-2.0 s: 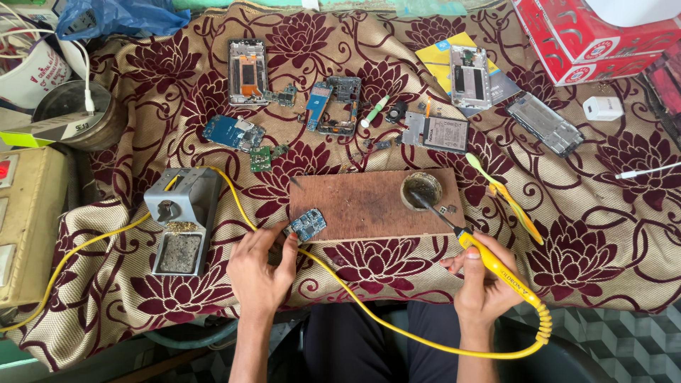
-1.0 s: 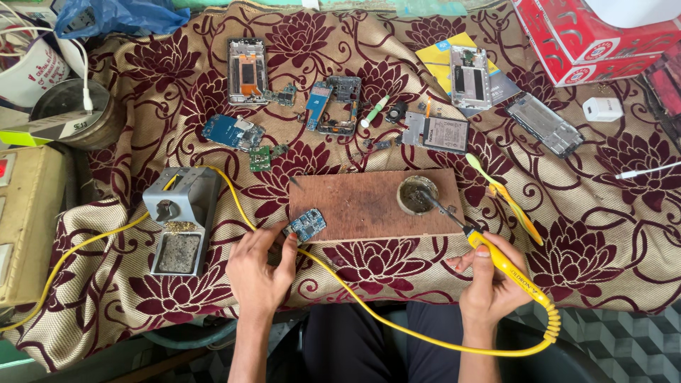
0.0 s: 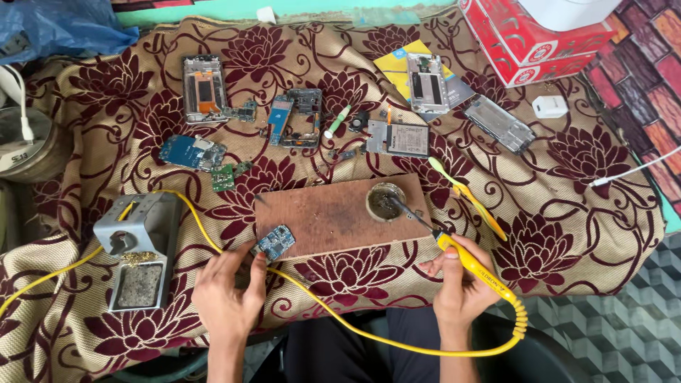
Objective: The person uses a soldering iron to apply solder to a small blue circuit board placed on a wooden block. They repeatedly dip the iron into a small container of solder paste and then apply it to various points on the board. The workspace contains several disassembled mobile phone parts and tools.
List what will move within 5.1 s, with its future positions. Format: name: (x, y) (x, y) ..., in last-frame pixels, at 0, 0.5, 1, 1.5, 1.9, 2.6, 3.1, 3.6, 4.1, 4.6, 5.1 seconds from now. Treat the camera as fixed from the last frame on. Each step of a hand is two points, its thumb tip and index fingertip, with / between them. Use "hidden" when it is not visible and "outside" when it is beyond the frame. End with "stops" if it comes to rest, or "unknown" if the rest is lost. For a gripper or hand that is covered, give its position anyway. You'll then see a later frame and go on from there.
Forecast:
yellow soldering iron: (468, 262) (466, 260) (468, 259) (464, 261) (464, 260) (429, 244) (365, 207) (386, 218) (379, 213) (390, 216) (400, 215)
right hand: (451, 251)/(456, 237) (448, 251)/(451, 236) (452, 250)/(454, 235) (447, 252)/(449, 237) (447, 251)/(448, 236) (419, 245)/(409, 234) (348, 205)/(355, 197) (385, 213)/(382, 203) (378, 210)/(375, 201) (390, 212)/(386, 201) (401, 209)/(396, 211)

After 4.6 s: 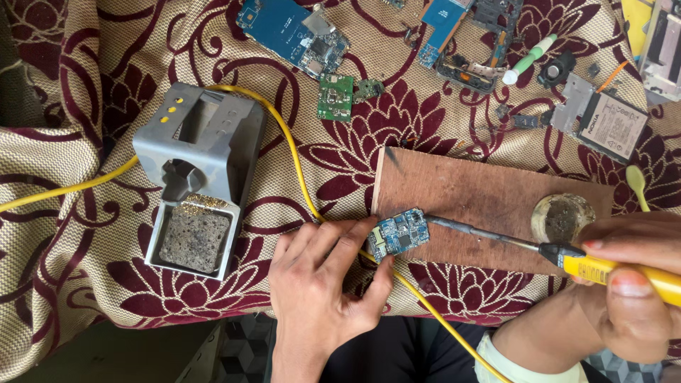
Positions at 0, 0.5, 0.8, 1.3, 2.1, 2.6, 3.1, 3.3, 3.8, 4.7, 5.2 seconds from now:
yellow soldering iron: (615, 276) (618, 272) (619, 272) (617, 270) (613, 267) (619, 271) (618, 258) (618, 263) (617, 263) stops
right hand: (625, 274)/(605, 244) (624, 266)/(611, 263) (622, 269)/(611, 260) (632, 268)/(611, 257) (629, 267)/(608, 238) (626, 267)/(607, 237) (599, 250)/(596, 232) (601, 246)/(596, 225) (605, 244)/(596, 227) (607, 246)/(594, 226) (601, 250)/(594, 229)

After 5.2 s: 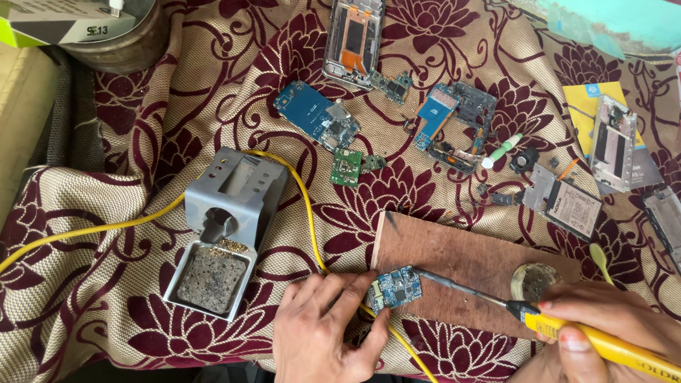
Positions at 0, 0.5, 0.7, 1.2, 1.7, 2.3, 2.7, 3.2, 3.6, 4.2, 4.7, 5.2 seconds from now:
yellow soldering iron: (577, 335) (571, 334) (573, 331) (575, 331) (568, 330) (529, 327) (540, 318) (542, 316) (582, 329) (559, 329) stops
right hand: (565, 318)/(558, 299) (557, 317)/(552, 299) (562, 316)/(554, 298) (565, 315)/(557, 295) (560, 308)/(551, 292) (485, 314)/(495, 291) (496, 295)/(504, 289) (493, 296)/(500, 292) (557, 297)/(552, 284) (530, 302)/(530, 290) (529, 303)/(531, 289) (527, 304)/(528, 284)

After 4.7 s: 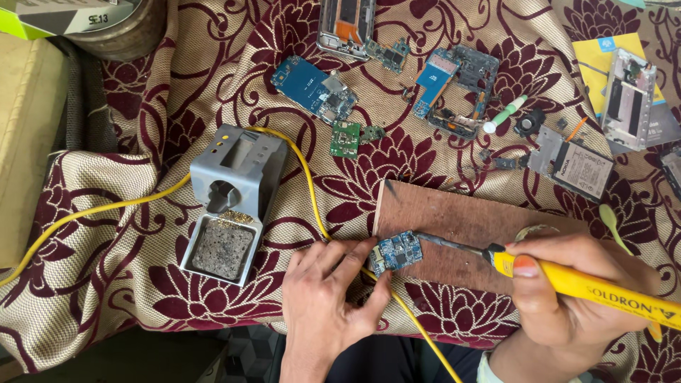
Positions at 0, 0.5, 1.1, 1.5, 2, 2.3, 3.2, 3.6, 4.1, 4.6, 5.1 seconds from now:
yellow soldering iron: (553, 277) (550, 277) (546, 277) (546, 279) (547, 280) (547, 279) (549, 284) stops

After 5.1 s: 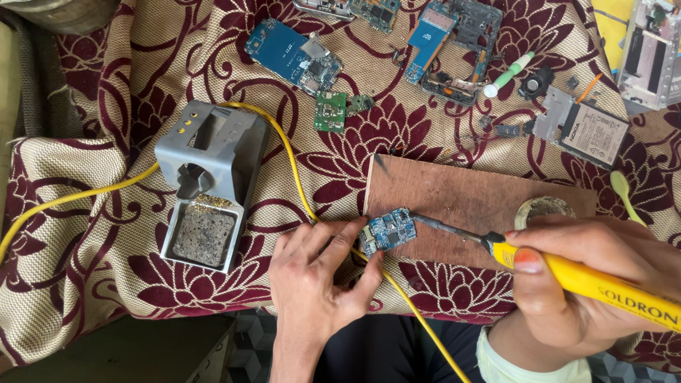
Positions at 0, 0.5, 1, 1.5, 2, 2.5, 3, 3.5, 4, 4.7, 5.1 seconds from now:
yellow soldering iron: (553, 269) (552, 268) (553, 269) (553, 273) (577, 217) (566, 260) (563, 260) (552, 252) (557, 261) (553, 262) (560, 265)
right hand: (525, 241)/(528, 224) (521, 243)/(528, 225) (523, 242)/(532, 226) (525, 247)/(527, 232) (563, 198)/(551, 202) (547, 236)/(547, 223) (537, 235)/(540, 225) (535, 233)/(538, 224) (534, 238)/(537, 227) (534, 240)/(533, 227) (539, 240)/(540, 227)

